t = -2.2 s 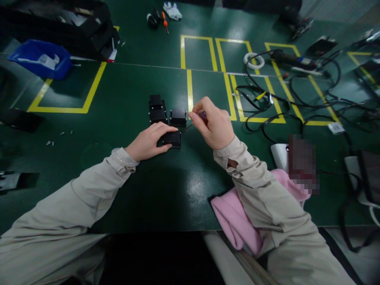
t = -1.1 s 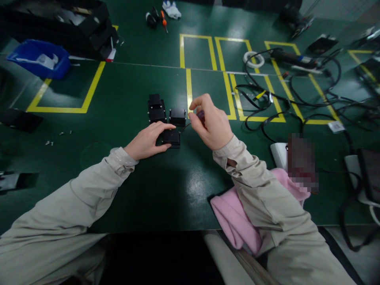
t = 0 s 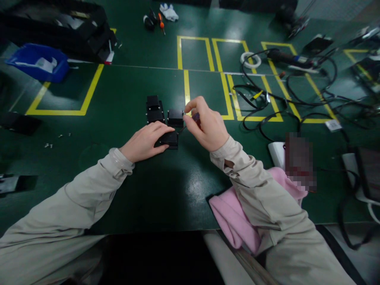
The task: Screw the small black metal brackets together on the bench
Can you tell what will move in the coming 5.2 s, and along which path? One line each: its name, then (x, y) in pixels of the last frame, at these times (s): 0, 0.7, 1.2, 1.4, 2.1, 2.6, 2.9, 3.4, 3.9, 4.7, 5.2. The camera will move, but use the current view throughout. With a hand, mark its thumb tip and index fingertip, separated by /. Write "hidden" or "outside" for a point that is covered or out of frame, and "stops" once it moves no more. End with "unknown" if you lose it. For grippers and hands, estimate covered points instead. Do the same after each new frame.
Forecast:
purple-handled screwdriver: (193, 120) (194, 120) (204, 116) (210, 109) (188, 113) (191, 111) (194, 109) (196, 109) (200, 109) (193, 119) (191, 123)
small silver screw: (178, 134) hidden hidden hidden hidden hidden (74, 137) stops
left hand: (168, 145)/(174, 131) (178, 132)/(175, 129) (179, 130)/(177, 127) (167, 127)/(166, 124) (73, 138)/(69, 138) (127, 131)/(132, 125) (154, 133)/(179, 136) (154, 138)/(171, 129) (158, 141)/(170, 133) (172, 141)/(172, 131) (172, 141)/(172, 131)
right hand: (185, 117)/(183, 111) (190, 118)/(185, 109) (199, 105)/(195, 102) (211, 94)/(204, 95) (186, 115)/(189, 110) (193, 108)/(192, 107) (197, 105)/(195, 105) (198, 102)/(196, 105) (210, 88)/(200, 104) (185, 111)/(189, 122) (181, 115)/(187, 124)

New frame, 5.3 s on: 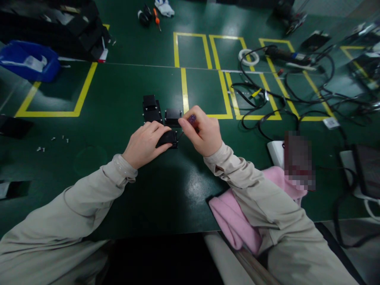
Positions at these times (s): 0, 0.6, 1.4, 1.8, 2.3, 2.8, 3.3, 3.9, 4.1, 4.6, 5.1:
right hand: (178, 118)/(184, 126) (175, 118)/(179, 124) (175, 114)/(177, 114) (179, 117)/(179, 115) (186, 112)/(183, 112) (185, 116)/(181, 115) (184, 118)/(178, 117) (179, 120)/(179, 118) (182, 120)/(178, 115) (178, 121)/(177, 117) (177, 122)/(178, 118)

